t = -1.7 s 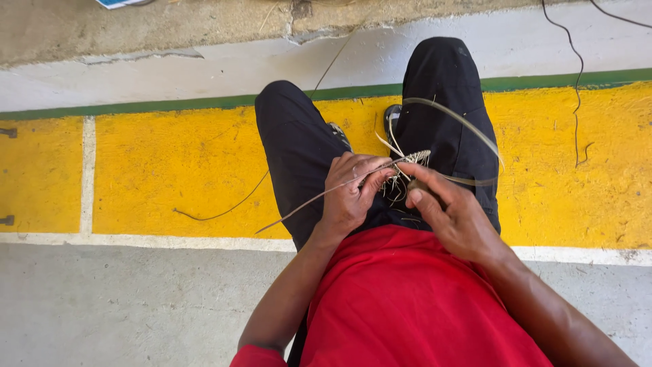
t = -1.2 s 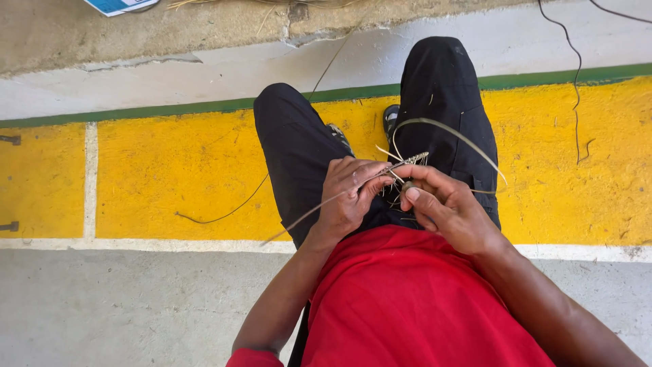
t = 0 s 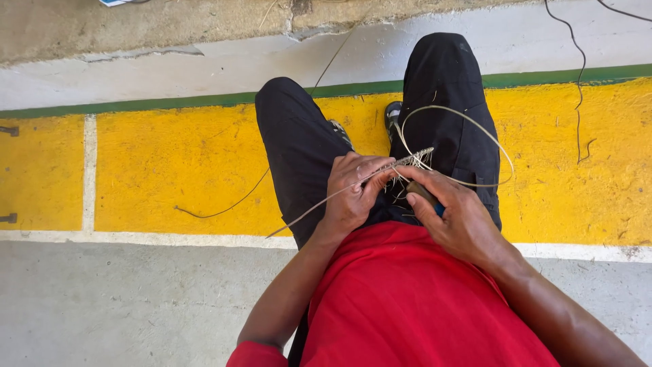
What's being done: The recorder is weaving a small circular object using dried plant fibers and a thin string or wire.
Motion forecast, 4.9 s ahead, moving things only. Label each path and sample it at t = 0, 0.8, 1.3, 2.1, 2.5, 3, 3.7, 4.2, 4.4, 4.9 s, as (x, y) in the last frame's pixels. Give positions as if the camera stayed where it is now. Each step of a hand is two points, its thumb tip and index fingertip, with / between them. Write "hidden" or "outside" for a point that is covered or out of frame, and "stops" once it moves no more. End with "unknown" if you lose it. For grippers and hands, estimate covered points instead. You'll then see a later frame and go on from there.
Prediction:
small round woven fiber disc: (397, 166) (399, 166) (400, 166) (401, 165) (403, 165) (403, 162) (402, 162) (377, 146) (367, 147) (395, 177)
awl with blue and brown handle: (427, 198) (426, 199) (425, 199) (418, 190) (429, 200) (429, 191) (427, 195) (436, 214) (429, 222) (440, 228)
long thin pale weaving strand: (484, 131) (484, 133) (492, 125) (500, 98) (506, 99) (507, 89) (511, 92) (375, 34) (358, 25) (462, 87)
left hand: (390, 175)/(391, 159) (393, 178)/(394, 158) (394, 179)/(395, 159) (399, 185)/(399, 157) (396, 180)/(400, 157) (392, 176)/(397, 153) (397, 176)/(400, 152) (362, 142)/(361, 131) (334, 130)/(342, 123) (358, 166)/(367, 160)
right hand: (410, 198)/(402, 166) (408, 200)/(402, 169) (407, 200)/(401, 169) (418, 192)/(404, 172) (412, 203)/(404, 173) (415, 198)/(409, 168) (409, 200)/(403, 169) (418, 223)/(406, 183) (434, 231)/(430, 215) (420, 170)/(419, 155)

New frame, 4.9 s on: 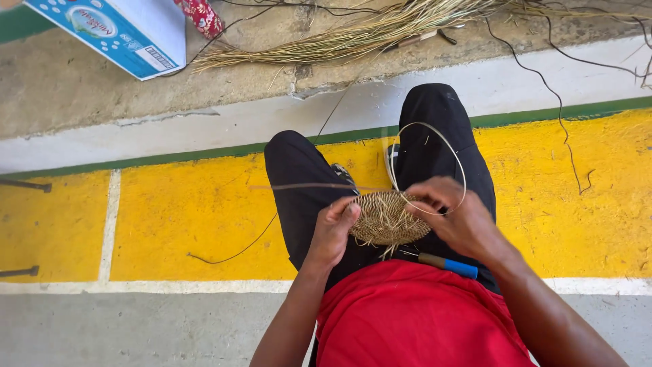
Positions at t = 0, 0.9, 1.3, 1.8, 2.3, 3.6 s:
long thin pale weaving strand: (440, 136) (429, 129) (514, 175) (451, 135) (533, 172) (362, 331)
left hand: (355, 208)/(364, 202) (384, 195)/(382, 195) (381, 190)/(395, 177) (387, 197)/(401, 187) (389, 202)/(403, 189) (380, 215)/(396, 204)
right hand: (410, 209)/(409, 196) (526, 177)/(516, 186) (525, 179)/(514, 182) (415, 205)/(416, 197) (408, 211)/(411, 206) (393, 207)/(414, 212)

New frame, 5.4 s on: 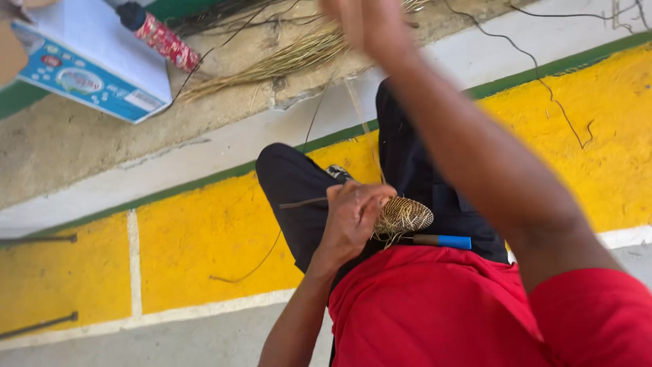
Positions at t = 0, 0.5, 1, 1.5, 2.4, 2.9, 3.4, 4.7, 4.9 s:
small round woven fiber disc: (398, 215) (393, 213) (392, 211) (390, 212) (389, 225) (387, 223) (397, 222) (388, 214) (387, 216)
long thin pale weaving strand: (362, 117) (367, 107) (452, 126) (460, 148) (395, 336) (395, 228) (381, 171) (428, 118) (430, 114)
left hand: (383, 199)/(390, 191) (378, 192)/(389, 185) (374, 194)/(387, 180) (374, 196)/(387, 179) (378, 212)/(389, 201) (376, 206)/(383, 198) (385, 206)/(396, 200) (382, 191)/(384, 185) (382, 192)/(385, 185)
right hand: outside (415, 166)/(420, 145) (404, 195)/(404, 191) (402, 194)/(402, 191) (396, 182)/(391, 178) (405, 142)/(397, 133) (350, 82)/(346, 89) (415, 195)/(417, 187) (414, 194)/(417, 186)

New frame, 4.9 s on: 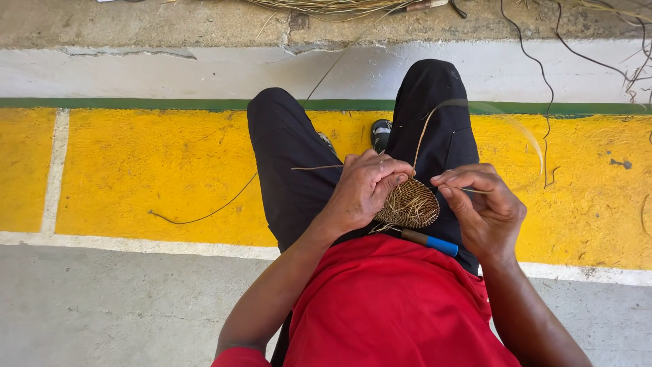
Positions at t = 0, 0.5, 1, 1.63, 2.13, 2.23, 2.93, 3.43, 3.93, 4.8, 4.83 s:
small round woven fiber disc: (404, 204) (401, 203) (413, 206) (420, 195) (430, 189) (426, 194) (416, 187) (411, 189) (406, 193) (410, 203) (411, 201)
long thin pale weaving strand: (494, 110) (474, 293) (377, 306) (441, 179) (399, 88) (403, 101) (446, 59) (470, 89) (451, 295) (440, 241) (442, 241)
left hand: (407, 178)/(412, 171) (400, 179)/(415, 171) (404, 192)/(416, 183) (407, 175)/(416, 172) (410, 166)/(424, 164) (409, 172)/(422, 169) (401, 158)/(415, 154) (393, 164)/(415, 155) (390, 176)/(415, 163) (393, 190)/(412, 178) (395, 189)/(414, 178)
right hand: (442, 189)/(451, 182) (411, 195)/(413, 183) (420, 146)/(417, 146) (420, 126)/(416, 130) outside outside (439, 169)/(455, 153) (426, 175)/(432, 168) (418, 187)/(424, 176) (419, 173)/(405, 162) (421, 174)/(406, 163)

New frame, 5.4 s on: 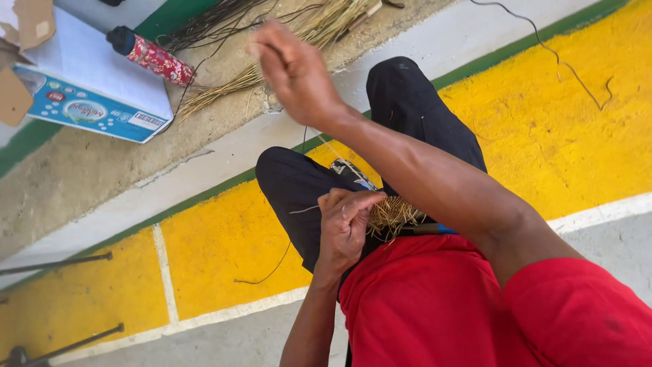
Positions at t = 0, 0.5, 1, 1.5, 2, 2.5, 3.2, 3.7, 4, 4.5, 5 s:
small round woven fiber disc: (394, 212) (393, 207) (385, 210) (386, 211) (390, 229) (393, 231) (382, 241) (378, 242) (376, 245) (373, 240) (379, 222)
long thin pale weaving strand: (331, 149) (352, 106) (405, 107) (399, 105) (453, 303) (356, 150) (457, 279) (446, 282) (454, 253) (443, 205) (415, 142)
left hand: (376, 206)/(388, 200) (369, 192)/(372, 181) (367, 192)/(374, 184) (368, 194)/(375, 185) (381, 230)/(386, 214) (383, 240)/(390, 224) (366, 253)/(357, 248) (394, 260)/(359, 256) (396, 260)/(367, 273) (382, 252)/(369, 243) (368, 207)/(369, 203)
right hand: (255, 43)/(259, 54) (371, 7)/(378, 13) (408, 192)/(406, 184) (405, 189)/(404, 180) (399, 205)/(389, 200) (404, 115)/(411, 111) (419, 253)/(407, 248) (414, 250)/(405, 245) (416, 255)/(408, 249) (415, 245)/(405, 240) (396, 196)/(392, 191)

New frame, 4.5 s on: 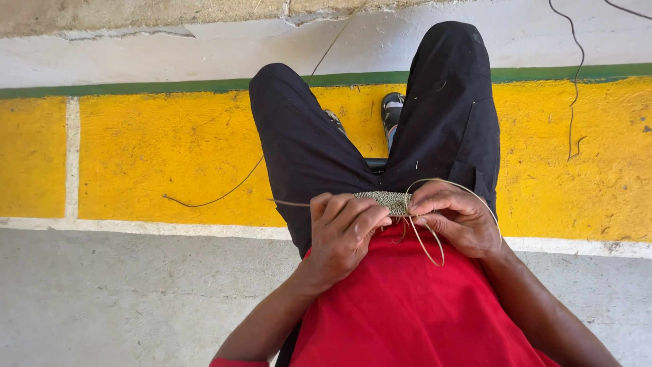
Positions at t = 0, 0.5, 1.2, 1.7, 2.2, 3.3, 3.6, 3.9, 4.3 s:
small round woven fiber disc: (383, 204) (400, 187) (406, 184) (413, 194) (407, 187) (409, 192) (407, 194) (408, 197) (413, 200)
long thin pale weaving strand: (469, 192) (472, 114) (473, 107) (431, 110) (525, 131) (439, 155) (451, 204) (443, 283) (432, 234)
left hand: (391, 219)/(386, 207) (394, 168)/(397, 164) (394, 167)/(420, 155) (402, 175)/(426, 169) (398, 164)/(415, 159) (404, 171)/(422, 161) (402, 172)/(420, 163) (402, 178)/(419, 170) (403, 188)/(425, 182)
right hand: (420, 222)/(414, 214) (421, 166)/(419, 159) (431, 149)/(429, 142) outside outside (421, 178)/(426, 169) (420, 182)/(424, 174) (433, 178)/(432, 170) (451, 100)/(446, 103)

